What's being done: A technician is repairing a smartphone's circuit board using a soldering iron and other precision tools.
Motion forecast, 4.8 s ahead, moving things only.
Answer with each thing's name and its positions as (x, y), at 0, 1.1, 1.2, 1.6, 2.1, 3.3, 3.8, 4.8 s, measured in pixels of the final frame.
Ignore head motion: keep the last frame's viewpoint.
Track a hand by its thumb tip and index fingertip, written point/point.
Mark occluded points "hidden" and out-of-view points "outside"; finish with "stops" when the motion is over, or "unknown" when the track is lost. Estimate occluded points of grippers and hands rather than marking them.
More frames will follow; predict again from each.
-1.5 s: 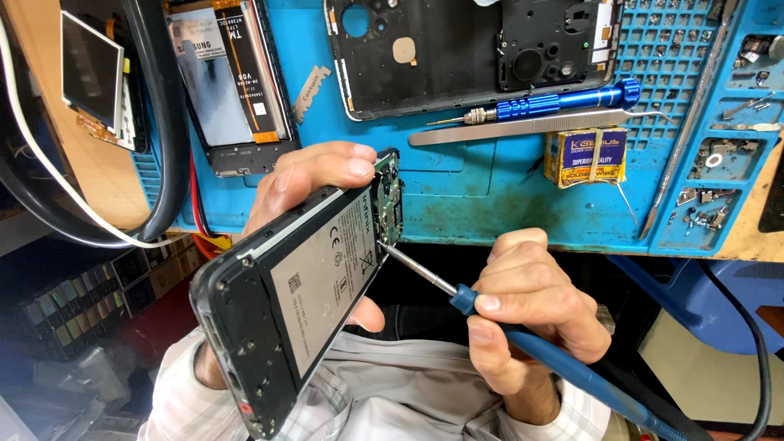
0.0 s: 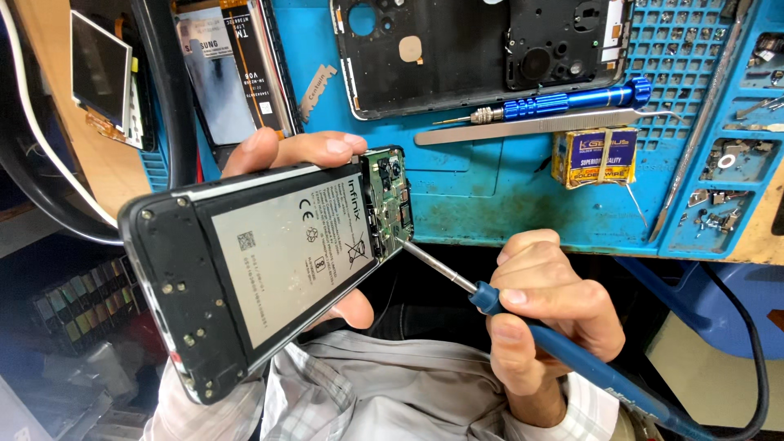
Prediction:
opened Infinix smartphone: (279, 263) (300, 277) (301, 277) (301, 277) (297, 275) stops
left hand: (356, 327)/(259, 138) (367, 326)/(285, 164) (379, 323)/(352, 170) (376, 319)/(355, 173) (370, 323)/(288, 162) (374, 326)/(348, 171) (373, 325)/(287, 160) (370, 324)/(292, 157)
right hand: (509, 316)/(516, 299) (491, 311)/(498, 300) (492, 311)/(498, 300) (493, 315)/(499, 303) (484, 314)/(495, 307) (493, 311)/(497, 297) stops

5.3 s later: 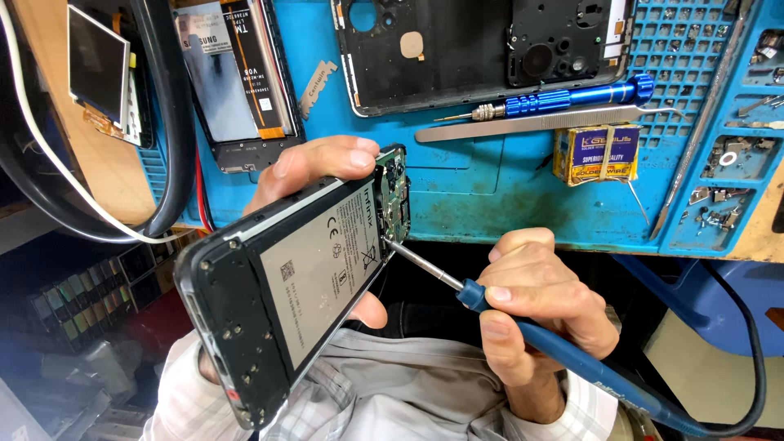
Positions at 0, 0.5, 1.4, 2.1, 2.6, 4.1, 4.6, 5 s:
left hand: (380, 320)/(349, 173) (371, 320)/(289, 161) (375, 323)/(302, 157) (380, 323)/(337, 171) (379, 324)/(306, 157) (372, 324)/(281, 168) (375, 325)/(284, 167) (371, 319)/(304, 163)

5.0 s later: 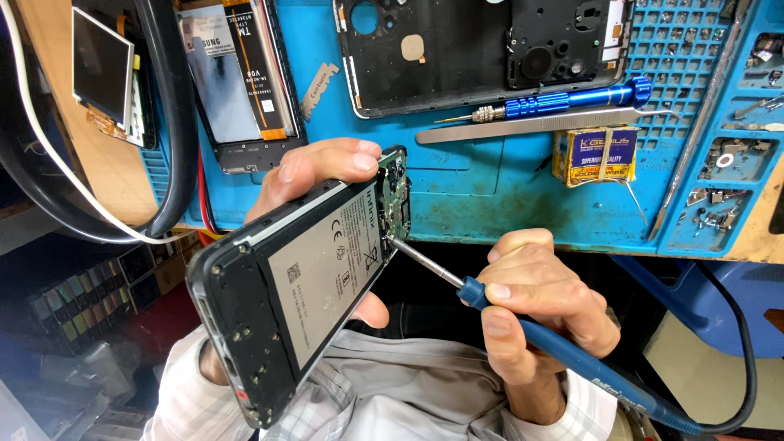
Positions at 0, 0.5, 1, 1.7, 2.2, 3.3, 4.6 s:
left hand: (373, 318)/(307, 164) (375, 318)/(293, 166) (372, 324)/(292, 167) (368, 325)/(287, 164) (379, 321)/(350, 171) (381, 318)/(355, 171) (367, 330)/(291, 175)

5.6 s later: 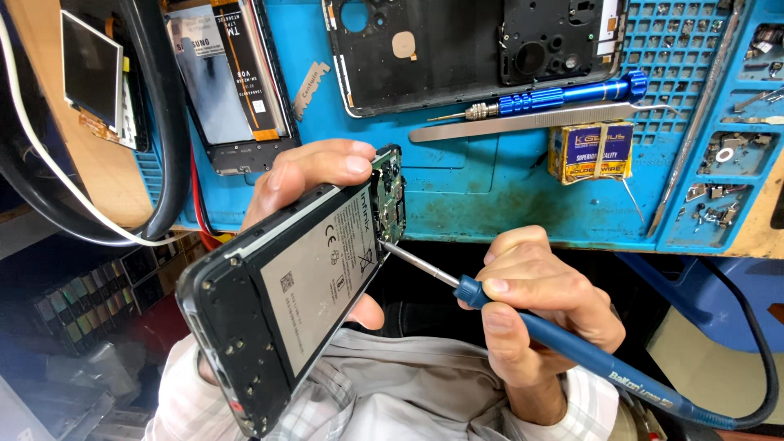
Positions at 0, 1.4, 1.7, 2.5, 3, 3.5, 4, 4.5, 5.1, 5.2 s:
opened Infinix smartphone: (298, 281) (279, 273) (261, 294) (241, 290) (252, 278) (252, 266) (246, 260) stops
blue soldering iron: (550, 336) outside outside hidden hidden hidden hidden hidden hidden hidden
metal tweezers: (534, 121) (534, 121) (534, 121) (500, 122) outside (622, 290) (490, 282) (485, 284) (498, 279) (527, 276)
left hand: (372, 326)/(290, 171) (353, 325)/(270, 186) (334, 351)/(261, 207) (304, 354)/(233, 207) (323, 329)/(239, 190) (321, 320)/(248, 171) (323, 311)/(234, 161) (328, 308)/(233, 163) (324, 307)/(232, 164) (322, 307)/(230, 164)
right hand: (496, 303)/(494, 289) outside outside (527, 108)/(520, 123) outside (583, 295)/(617, 261) (458, 291)/(489, 280) (453, 289)/(480, 282) (467, 287)/(500, 277) (501, 294)/(538, 277)

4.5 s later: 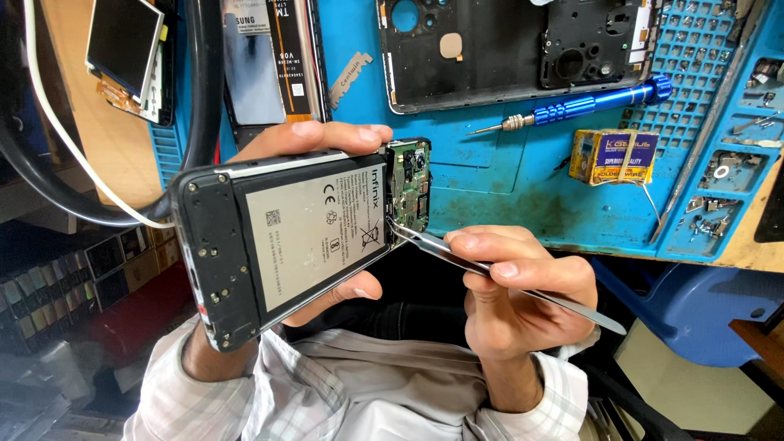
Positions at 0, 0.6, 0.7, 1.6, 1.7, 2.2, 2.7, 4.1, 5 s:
opened Infinix smartphone: (303, 234) (303, 234) (305, 232) (293, 238) (294, 239) (292, 240) (292, 237) (318, 257) (325, 240)
metal tweezers: (505, 277) (517, 274) (542, 272) (633, 283) (635, 286) (640, 301) (617, 315) (458, 94) (466, 106)
left hand: (370, 288)/(304, 133) (366, 286)/(301, 135) (364, 286)/(298, 135) (366, 293)/(310, 137) (368, 295)/(307, 137) (366, 293)/(305, 137) (367, 293)/(304, 138) (381, 306)/(322, 159) (398, 304)/(309, 113)
right hand: (481, 278)/(507, 272) (494, 276)/(523, 269) (525, 285)/(558, 271) (613, 267)/(638, 274) (614, 272)/(641, 275) (614, 286)/(651, 288) (594, 313)/(722, 323) (476, 121)/(486, 113) (568, 280)/(580, 283)

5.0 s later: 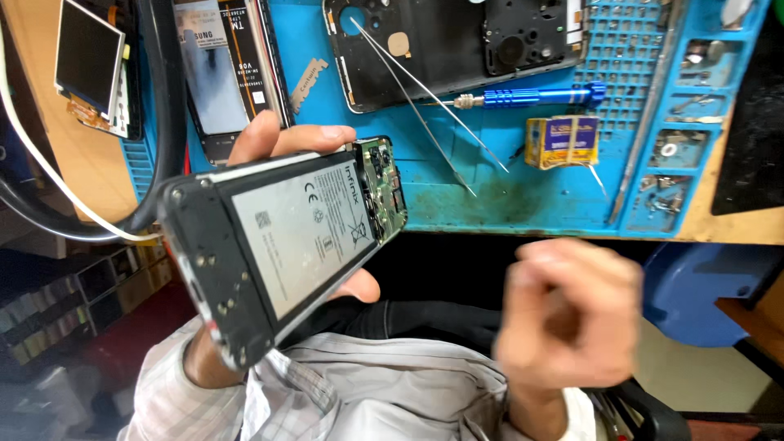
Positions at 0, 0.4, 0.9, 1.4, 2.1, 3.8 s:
opened Infinix smartphone: (288, 238) (307, 249) (317, 251) (294, 253) (299, 261) (301, 257)
crumpled white tissue: (737, 10) (737, 10) (737, 10) (737, 10) outside outside
left hand: (366, 296)/(262, 119) (357, 280)/(289, 113) (370, 282)/(299, 140) (354, 304)/(290, 161) (358, 310)/(278, 175) (352, 315)/(286, 167)
right hand: (529, 263)/(540, 265) (406, 247)/(405, 230) (403, 245)/(405, 230) (620, 82)/(581, 85) outside unknown

